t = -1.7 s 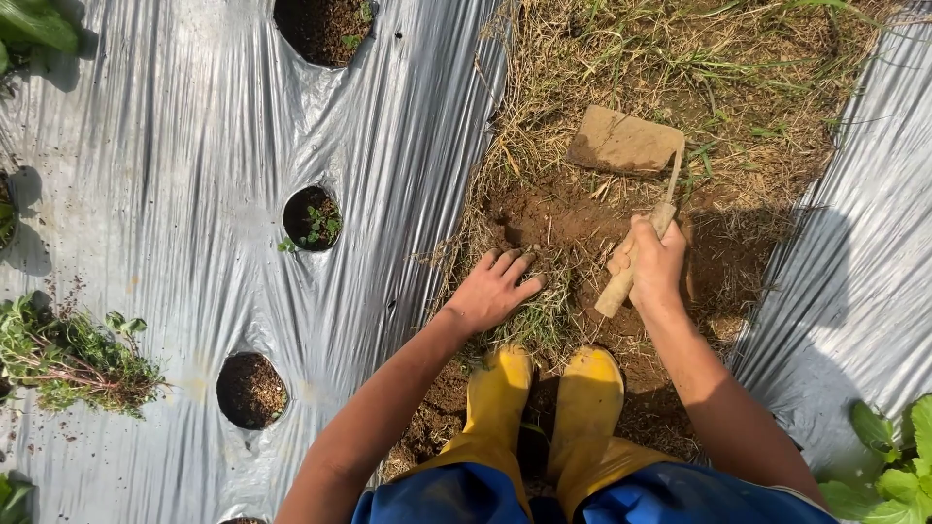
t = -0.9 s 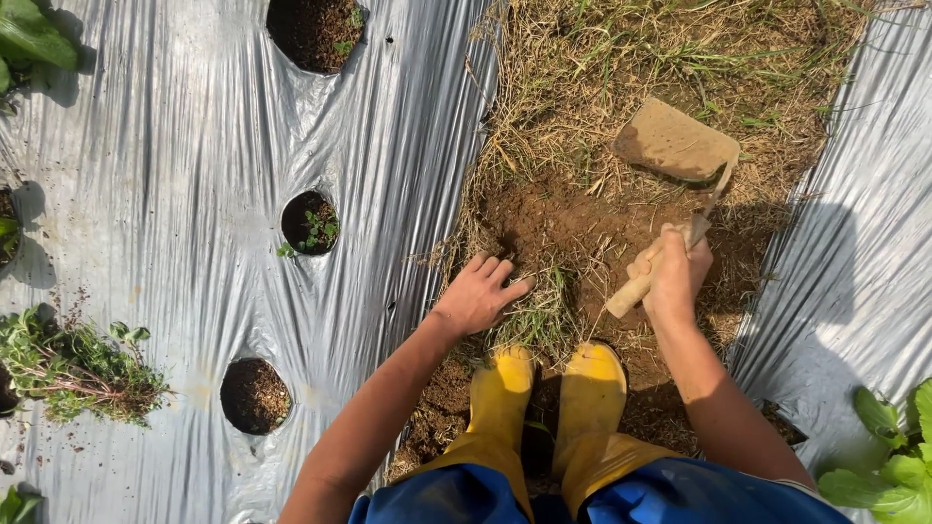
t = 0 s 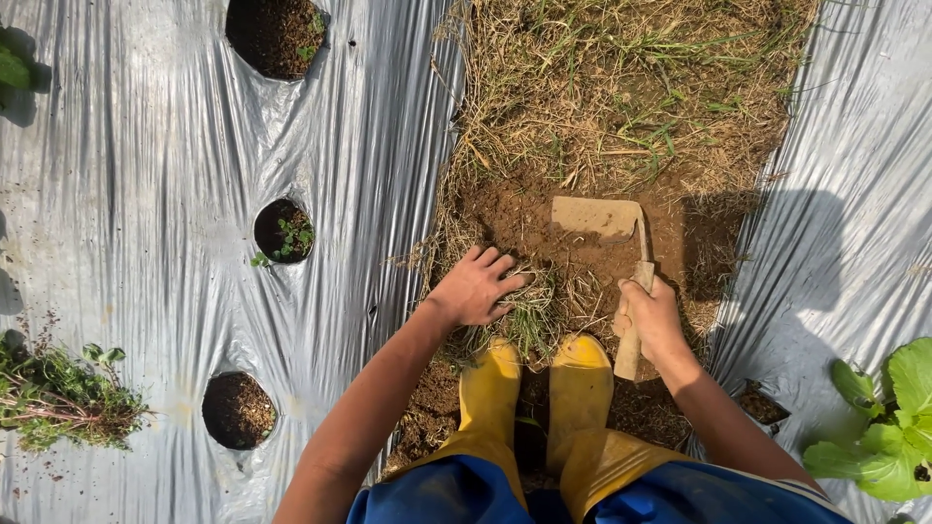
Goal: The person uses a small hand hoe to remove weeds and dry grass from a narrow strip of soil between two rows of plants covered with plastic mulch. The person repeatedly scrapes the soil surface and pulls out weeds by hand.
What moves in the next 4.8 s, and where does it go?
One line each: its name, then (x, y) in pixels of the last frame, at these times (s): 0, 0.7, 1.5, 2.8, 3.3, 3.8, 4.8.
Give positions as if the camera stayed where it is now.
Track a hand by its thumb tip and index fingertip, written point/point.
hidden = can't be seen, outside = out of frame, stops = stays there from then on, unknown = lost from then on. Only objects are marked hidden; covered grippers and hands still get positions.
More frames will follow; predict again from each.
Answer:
small hand hoe with wooden handle: (615, 220) (577, 219) (558, 153) (559, 214) (576, 220) (567, 162) (549, 240)
clump of loose weeds and dry grass: (524, 309) (519, 300) (514, 307) (501, 300) (509, 309) (517, 316) (521, 322)
left hand: (512, 307)/(520, 283) (499, 289)/(484, 251) (475, 298)/(482, 287) (447, 270)/(455, 245) (454, 274)/(447, 259) (472, 325)/(463, 321) (525, 314)/(539, 284)
right hand: (628, 283)/(624, 287) (602, 285)/(604, 294) (565, 229)/(566, 239) (570, 290)/(570, 304) (583, 297)/(584, 312) (568, 240)/(569, 261) (571, 305)/(572, 319)

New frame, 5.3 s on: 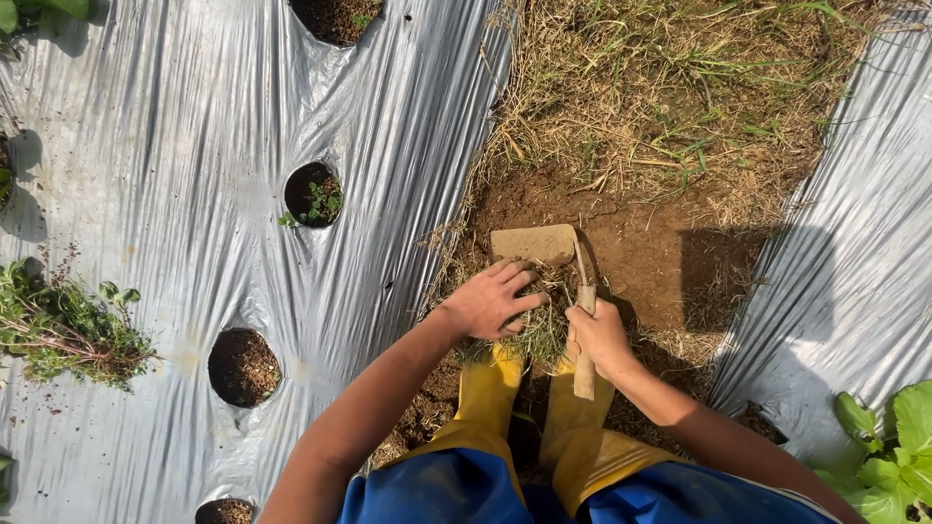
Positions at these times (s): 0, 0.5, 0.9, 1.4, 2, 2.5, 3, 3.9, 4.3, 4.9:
small hand hoe with wooden handle: (555, 247) (593, 228) (614, 157) (553, 242) (621, 157) (581, 175) (571, 223) (588, 225) stops
clump of loose weeds and dry grass: (536, 313) (532, 328) (522, 334) (516, 311) (526, 312) (524, 316) (521, 304) (521, 304) (522, 302) (524, 310)
left hand: (529, 320)/(548, 299) (520, 336)/(533, 312) (505, 349)/(524, 326) (496, 299)/(485, 252) (499, 305)/(477, 287) (487, 314)/(488, 307) (460, 267)/(468, 247) (468, 260)/(458, 255) (479, 312)/(461, 311) (473, 290)/(473, 283)
right hand: (573, 310)/(575, 330) (594, 294)/(591, 315) (592, 233)/(590, 251) (578, 308)/(578, 314) (596, 242)/(599, 246) (574, 256)/(577, 261) (572, 294)/(573, 305) (591, 298)/(595, 306) stops

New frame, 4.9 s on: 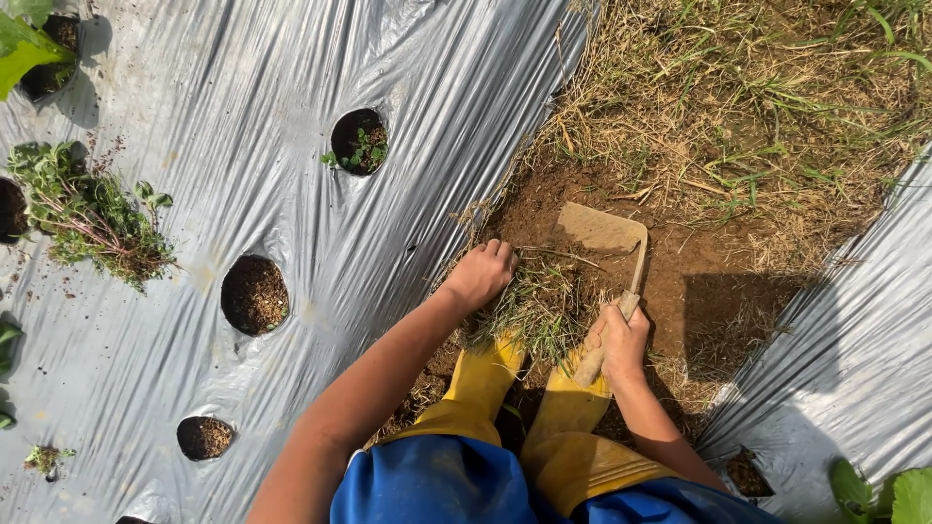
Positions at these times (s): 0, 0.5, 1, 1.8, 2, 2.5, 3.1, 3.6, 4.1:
small hand hoe with wooden handle: (619, 236) (558, 234) (585, 239) (579, 216) (547, 237) (639, 241) (619, 230) (552, 261) (683, 213)
clump of loose weeds and dry grass: (540, 304) (516, 311) (518, 319) (508, 325) (495, 328) (522, 328) (522, 328) (510, 326) (518, 331)
left hand: (494, 273)/(496, 266) (473, 339)/(464, 338) (468, 268)/(475, 251) (458, 328)/(463, 327) (469, 282)/(470, 280) (494, 257)/(491, 238) (475, 266)/(477, 265) (486, 315)/(478, 296) (488, 317)/(498, 302)
right hand: (606, 310)/(606, 316) (561, 299)/(560, 318) (584, 309)/(584, 317) (577, 282)/(578, 290) (544, 299)/(545, 306) (622, 304)/(621, 306) (610, 292)/(608, 294) (563, 326)/(563, 336) (663, 283)/(662, 290)

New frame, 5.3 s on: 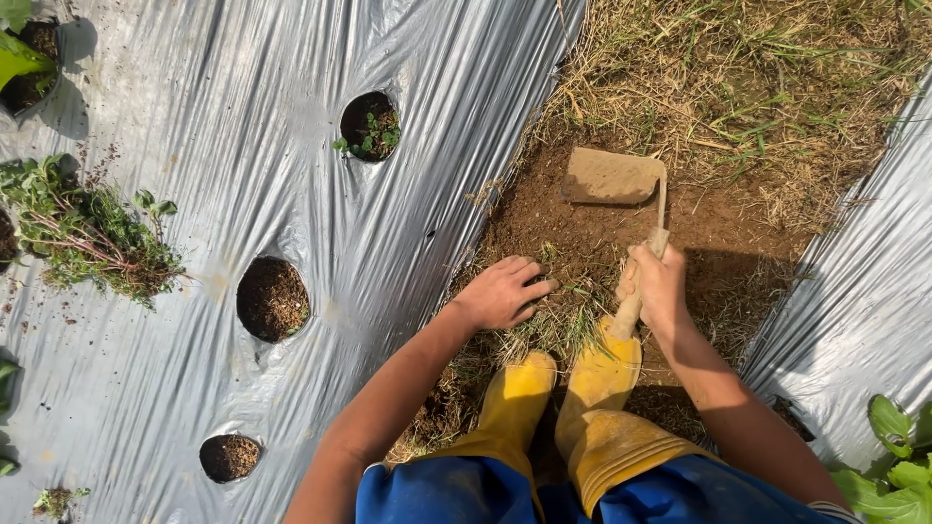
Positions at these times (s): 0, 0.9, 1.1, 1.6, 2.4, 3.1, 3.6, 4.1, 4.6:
small hand hoe with wooden handle: (633, 182) (567, 236) (591, 217) (608, 177) (570, 237) (645, 234) (627, 225) (558, 226) (556, 252)
clump of loose weeds and dry grass: (548, 311) (544, 319) (549, 331) (542, 337) (536, 327) (536, 327) (536, 327) (532, 332) (527, 335)
left hand: (535, 305)/(554, 288) (532, 321)/(562, 293) (529, 331)/(560, 300) (518, 332)/(546, 314) (512, 288)/(504, 276) (467, 275)/(481, 260) (495, 271)/(483, 264) (484, 322)/(476, 317) (487, 300)/(496, 285)
right hand: (636, 247)/(631, 256) (596, 299)/(596, 307) (619, 281)/(622, 294) (615, 243)/(614, 253) (592, 302)/(592, 313) (656, 300)/(655, 305) (649, 288)/(650, 299) (587, 286)/(585, 292) (597, 319)/(597, 327)

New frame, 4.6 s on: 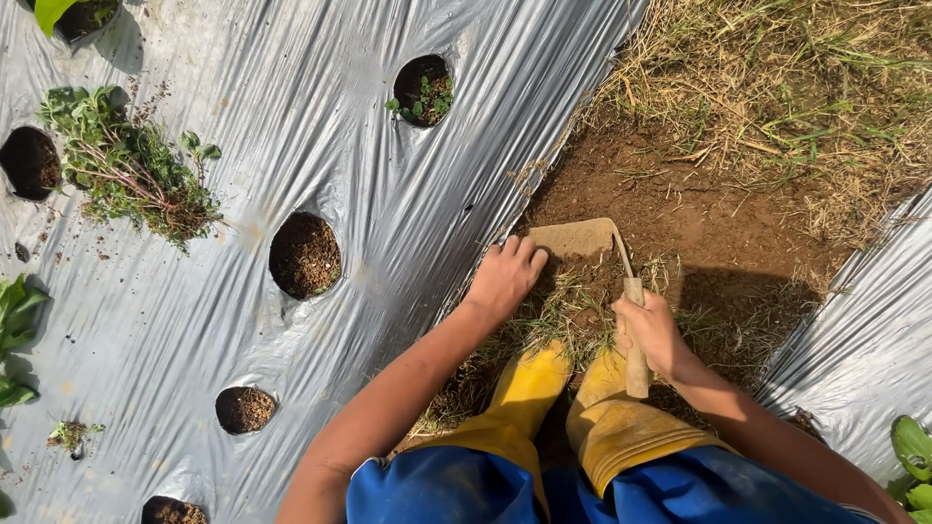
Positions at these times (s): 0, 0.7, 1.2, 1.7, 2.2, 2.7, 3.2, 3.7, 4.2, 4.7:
small hand hoe with wooden handle: (591, 237) (632, 206) (605, 217) (607, 216) (647, 186) (631, 198) (632, 199) (633, 199) (631, 198) (608, 207)
left hand: (517, 278)/(529, 264) (519, 298)/(531, 291) (493, 251)/(504, 240) (505, 246)/(502, 237) (503, 239)/(502, 239) (508, 241)/(511, 239) (512, 234)/(510, 233) (512, 260)/(515, 261) (515, 266)/(519, 259) (490, 303)/(482, 304)
right hand: (626, 308)/(626, 316) (641, 275)/(643, 280) (619, 288)/(619, 293) (619, 285)/(619, 291) (644, 253)/(646, 258) (633, 266)/(638, 273) (633, 268)/(637, 273) (634, 268)/(637, 274) stops

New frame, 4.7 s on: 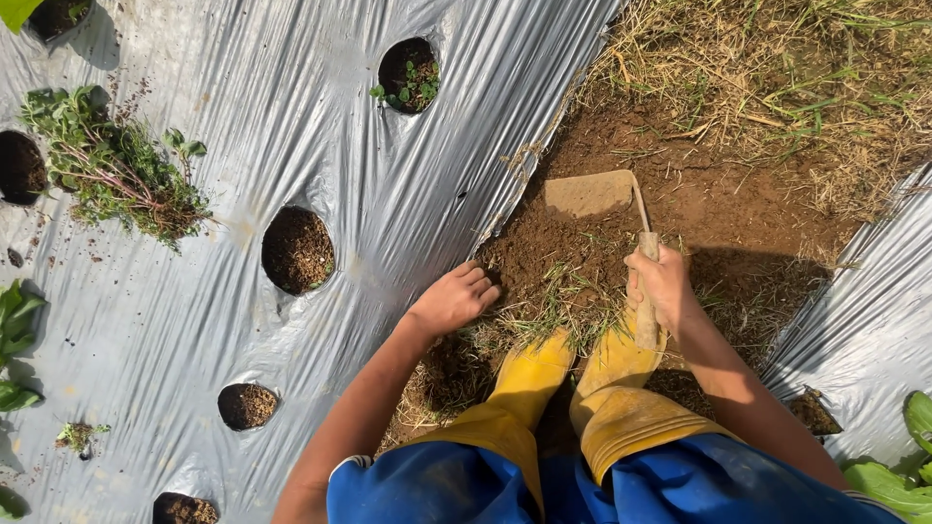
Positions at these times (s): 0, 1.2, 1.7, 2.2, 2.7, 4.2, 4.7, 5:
small hand hoe with wooden handle: (610, 192) (594, 203) (594, 201) (573, 178) (517, 223) (526, 229) (752, 195) (737, 255)
clump of loose weeds and dry grass: (552, 310) (552, 310) (552, 310) (557, 314) (554, 314) (553, 317) (584, 319) (557, 314)
left hand: (492, 294)/(484, 296) (497, 261)/(493, 260) (510, 262)/(512, 255) (507, 313)/(508, 308) (511, 317)/(512, 309) (518, 306)/(527, 300) (602, 317)/(609, 288) (552, 303)/(551, 299)
right hand: (638, 261)/(640, 267) (612, 274)/(613, 281) (613, 271)/(614, 278) (623, 256)/(626, 265) (579, 267)/(574, 249) (578, 291)/(577, 266) (731, 276)/(730, 279) (714, 317)/(713, 325)

